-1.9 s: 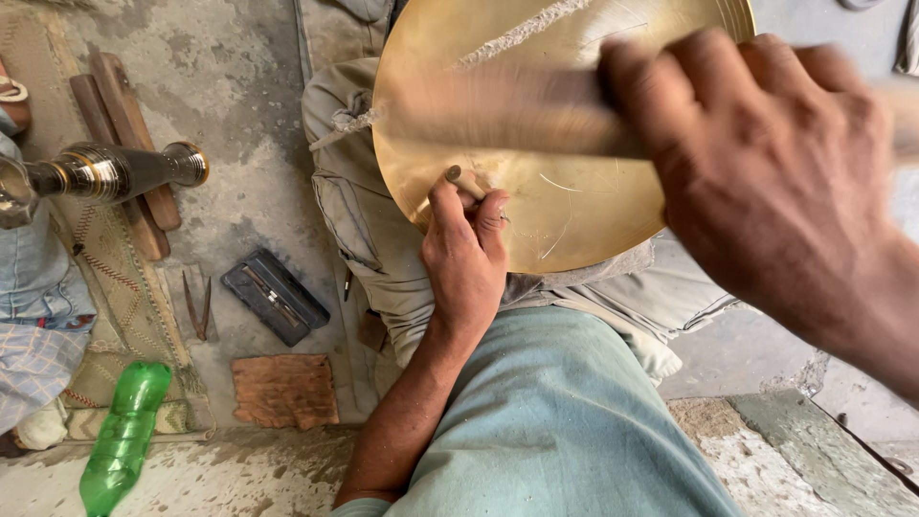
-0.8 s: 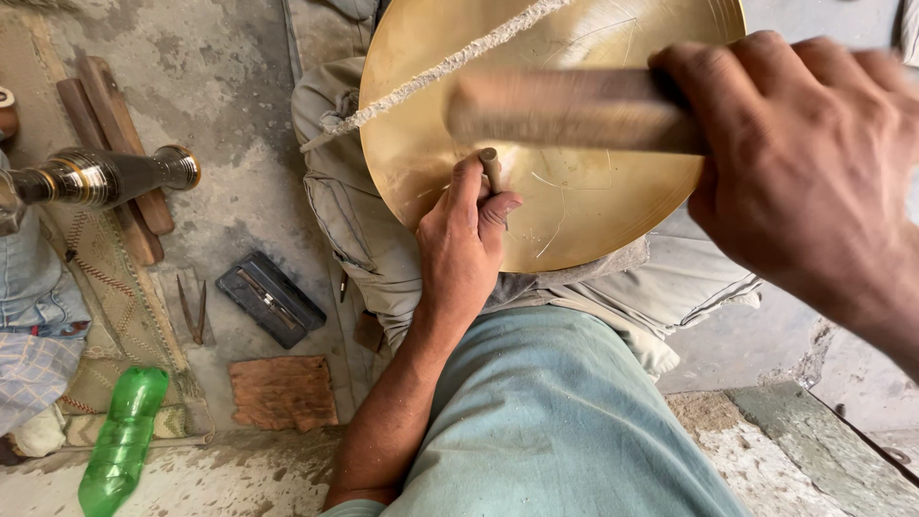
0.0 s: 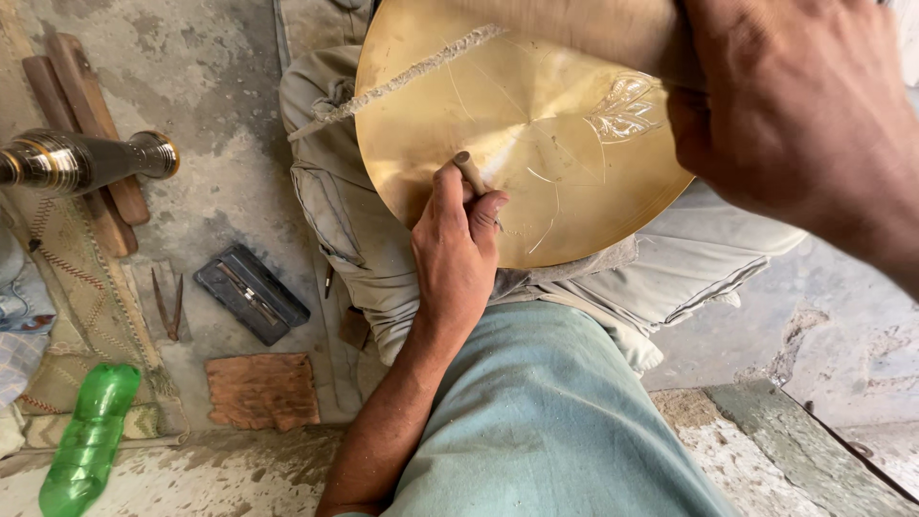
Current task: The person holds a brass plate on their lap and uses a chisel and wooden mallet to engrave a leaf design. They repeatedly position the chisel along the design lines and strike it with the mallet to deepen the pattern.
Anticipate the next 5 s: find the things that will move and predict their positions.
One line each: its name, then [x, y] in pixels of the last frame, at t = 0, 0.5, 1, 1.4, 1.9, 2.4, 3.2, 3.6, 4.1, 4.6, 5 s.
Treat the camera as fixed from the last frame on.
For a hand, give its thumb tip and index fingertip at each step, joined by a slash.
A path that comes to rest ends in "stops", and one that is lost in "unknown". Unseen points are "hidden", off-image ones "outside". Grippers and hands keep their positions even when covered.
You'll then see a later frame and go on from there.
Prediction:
wooden mallet: [653, 32] [589, 58] [576, 80] [574, 117] [565, 131] [572, 128] [816, 165] [818, 178] [807, 106] [789, 72] [834, 85]
small metal chisel: [475, 178] [475, 184] [477, 191] [480, 202] [486, 209] [488, 206] [497, 168] [547, 145] [543, 133] [556, 136] [557, 141]
left hand: [504, 192]/[470, 171] [509, 196]/[474, 189] [510, 200]/[477, 201] [511, 203]/[478, 213] [516, 208]/[482, 215] [521, 212]/[485, 218] [524, 184]/[498, 152] [574, 168]/[554, 117] [571, 155]/[551, 103] [580, 163]/[558, 113] [579, 170]/[554, 116]
right hand: [706, 65]/[640, 7] [669, 59]/[633, 28] [657, 80]/[627, 58] [633, 89]/[616, 67] [628, 105]/[603, 64] [630, 100]/[608, 58] [760, 242]/[810, 200] [758, 243]/[811, 209] [793, 148]/[841, 59] [817, 121]/[787, 32] [806, 121]/[794, 46]

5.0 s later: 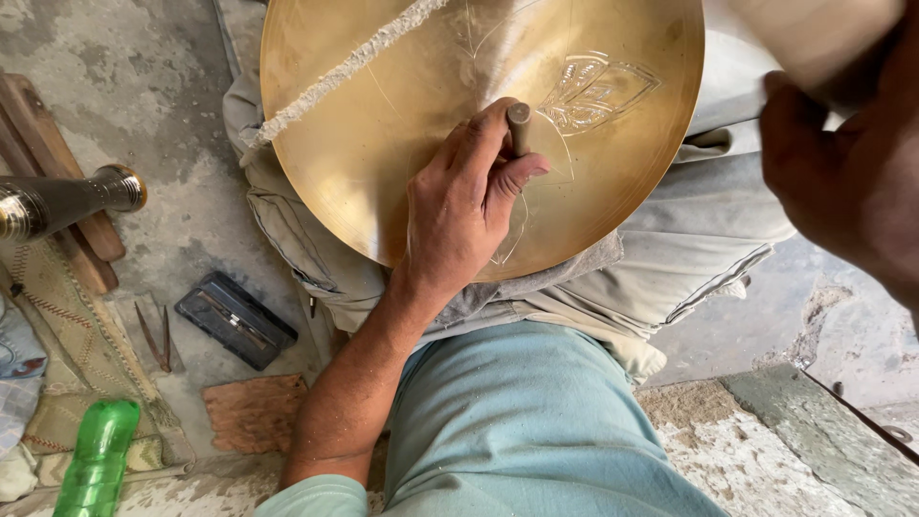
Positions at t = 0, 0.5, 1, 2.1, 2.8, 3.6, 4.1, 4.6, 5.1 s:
wooden mallet: [826, 40] [816, 43] [806, 51] [720, 145] [810, 114] [770, 81] [784, 126] [740, 160] [716, 171]
small metal chisel: [520, 135] [525, 140] [530, 147] [557, 166] [559, 169] [530, 162] [546, 168] [551, 171] [560, 179]
left hand: [547, 164]/[513, 107] [552, 169]/[520, 108] [555, 177]/[527, 114] [571, 195]/[563, 136] [573, 203]/[572, 145] [553, 194]/[528, 140] [559, 206]/[542, 149] [563, 210]/[553, 155] [565, 218]/[559, 167]
right hand: [797, 86]/outside [787, 88]/[790, 14] [773, 110]/[797, 51] [810, 176]/[786, 108] [789, 171]/[788, 101] [753, 156]/[769, 81] [765, 203]/[789, 112] [776, 234]/[771, 162] [766, 257]/[767, 178]

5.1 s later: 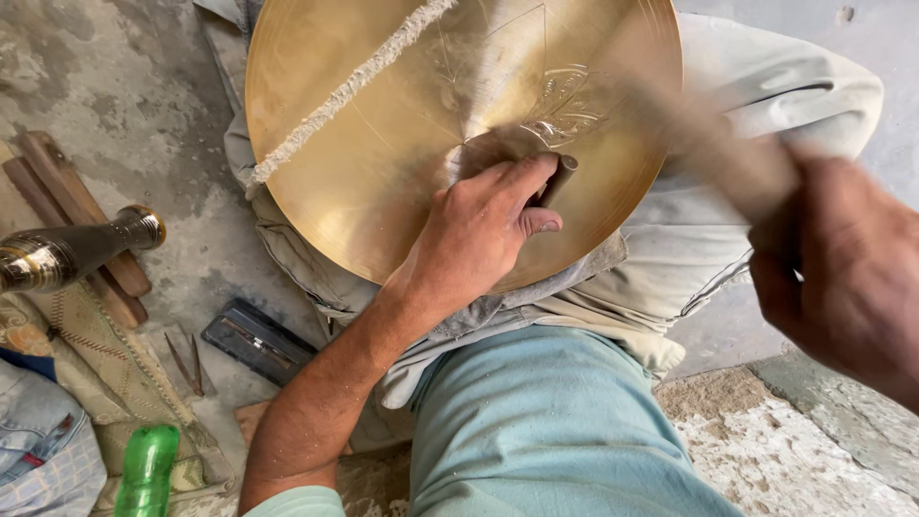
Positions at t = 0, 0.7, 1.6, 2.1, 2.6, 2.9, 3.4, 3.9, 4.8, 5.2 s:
wooden mallet: [718, 158] [761, 171] [730, 192] [722, 191] [706, 231] [834, 167] [857, 106] [756, 40] [638, 82] [760, 47]
small metal chisel: [556, 182] [554, 194] [555, 202] [549, 205] [460, 205] [336, 226] [469, 145] [485, 148] [492, 158] [496, 153]
left hand: [564, 220]/[554, 171] [556, 230]/[554, 179] [558, 234]/[559, 176] [551, 236]/[555, 186] [482, 221]/[467, 186] [371, 224]/[339, 197] [496, 155]/[466, 113] [513, 165]/[482, 122] [521, 169]/[488, 125] [525, 175]/[495, 127]
right hand: [777, 242]/[771, 161] [744, 273]/[769, 163] [748, 283]/[771, 192] [732, 303]/[747, 225] [720, 314]/[727, 205] [742, 292]/[748, 196] [767, 223]/[782, 148] [766, 130]/[771, 58] [763, 92]/[738, 0] [744, 94]/outside

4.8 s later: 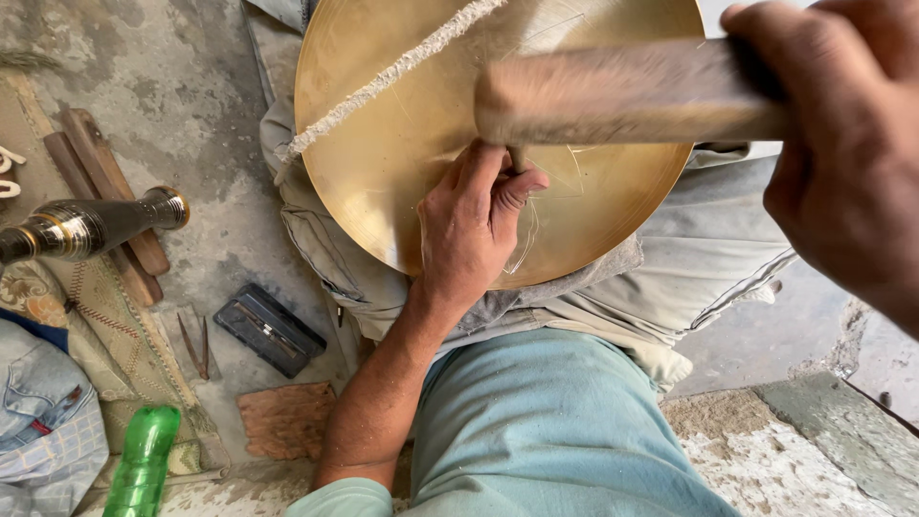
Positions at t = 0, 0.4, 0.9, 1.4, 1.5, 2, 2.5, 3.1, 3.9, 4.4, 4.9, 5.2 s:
wooden mallet: [668, 93] [789, 66] [781, 74] [719, 91] [716, 104] [783, 114] [739, 175] [704, 125] [749, 160] [690, 214] [711, 211] [776, 164]
small metal chisel: [518, 161] [523, 156] [533, 163] [542, 169] [543, 172] [563, 177] [579, 195] [537, 175] [559, 190] [566, 204] stops
left hand: [546, 173]/[516, 129] [550, 179]/[523, 131] [555, 185]/[534, 136] [562, 196]/[540, 160] [561, 199]/[542, 153] [570, 205]/[570, 154] [571, 215]/[590, 164] [556, 205]/[533, 156] [561, 217]/[561, 178] [561, 224]/[571, 185] [552, 230]/[564, 196] [564, 234]/[567, 198]
right hand: [788, 109]/[770, 19] [770, 111]/[777, 7] [776, 137]/[790, 34] [778, 152]/[811, 58] [772, 160]/[819, 72] [777, 201]/[806, 120] [758, 222]/[821, 143] [790, 168]/[799, 69] [782, 243]/[792, 160] [764, 271]/[777, 193] [749, 274]/[792, 201] [740, 286]/[772, 213]

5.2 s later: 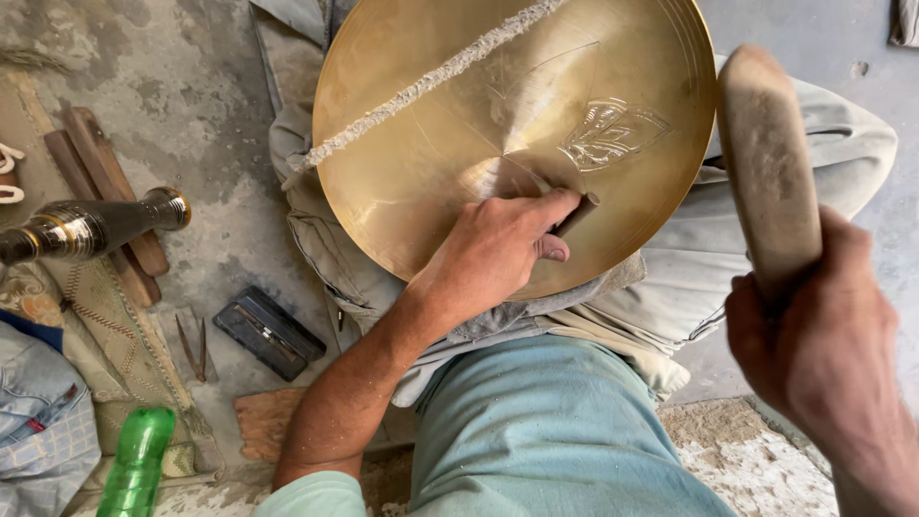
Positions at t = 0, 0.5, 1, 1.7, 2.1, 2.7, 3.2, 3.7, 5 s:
wooden mallet: [771, 180] [779, 166] [693, 137] [846, 116] [825, 185] [715, 199] [718, 227] [748, 261] [748, 318]
small metal chisel: [573, 217] [428, 175] [479, 167] [538, 140] [557, 148] [591, 178] [595, 193] [596, 205] [588, 238]
left hand: [565, 243]/[570, 208] [458, 182]/[428, 158] [509, 191]/[477, 144] [548, 171]/[538, 114] [561, 180]/[561, 122] [558, 181]/[606, 156] [559, 194]/[619, 163] [571, 190]/[599, 184] [558, 223]/[591, 213]
right hand: [735, 297]/[767, 227] [742, 254]/[793, 209] [719, 215]/[750, 134] [773, 210]/[837, 159] [756, 212]/[787, 161] [718, 273]/[782, 229] [698, 290]/[777, 247] [687, 301]/[785, 261] [666, 321]/[756, 285]

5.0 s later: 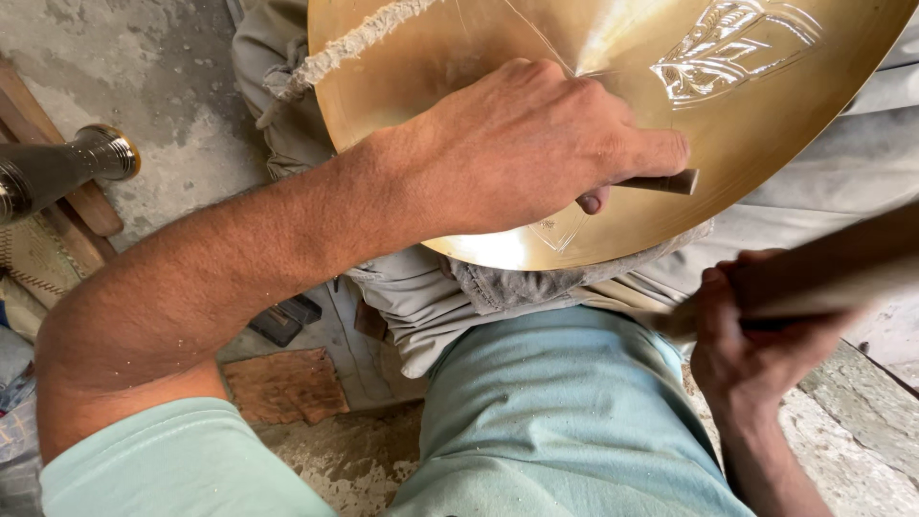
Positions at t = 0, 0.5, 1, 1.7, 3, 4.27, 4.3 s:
wooden mallet: [818, 276] [719, 235] [734, 265] [784, 269] [851, 10] outside [688, 32]
small metal chisel: [650, 182] [633, 191] [611, 204] [599, 203] [529, 84] [497, 115] [496, 115]
left hand: [612, 162]/[656, 149] [607, 171]/[628, 160] [577, 189]/[608, 172] [562, 203]/[598, 184] [534, 115]/[526, 54] [527, 128]/[490, 89] [526, 128]/[489, 91]
right hand: [711, 277]/[840, 238] [704, 279]/[762, 263] [691, 297]/[771, 262] [676, 305]/[740, 263] [840, 99]/outside [901, 34]/outside [900, 30]/outside

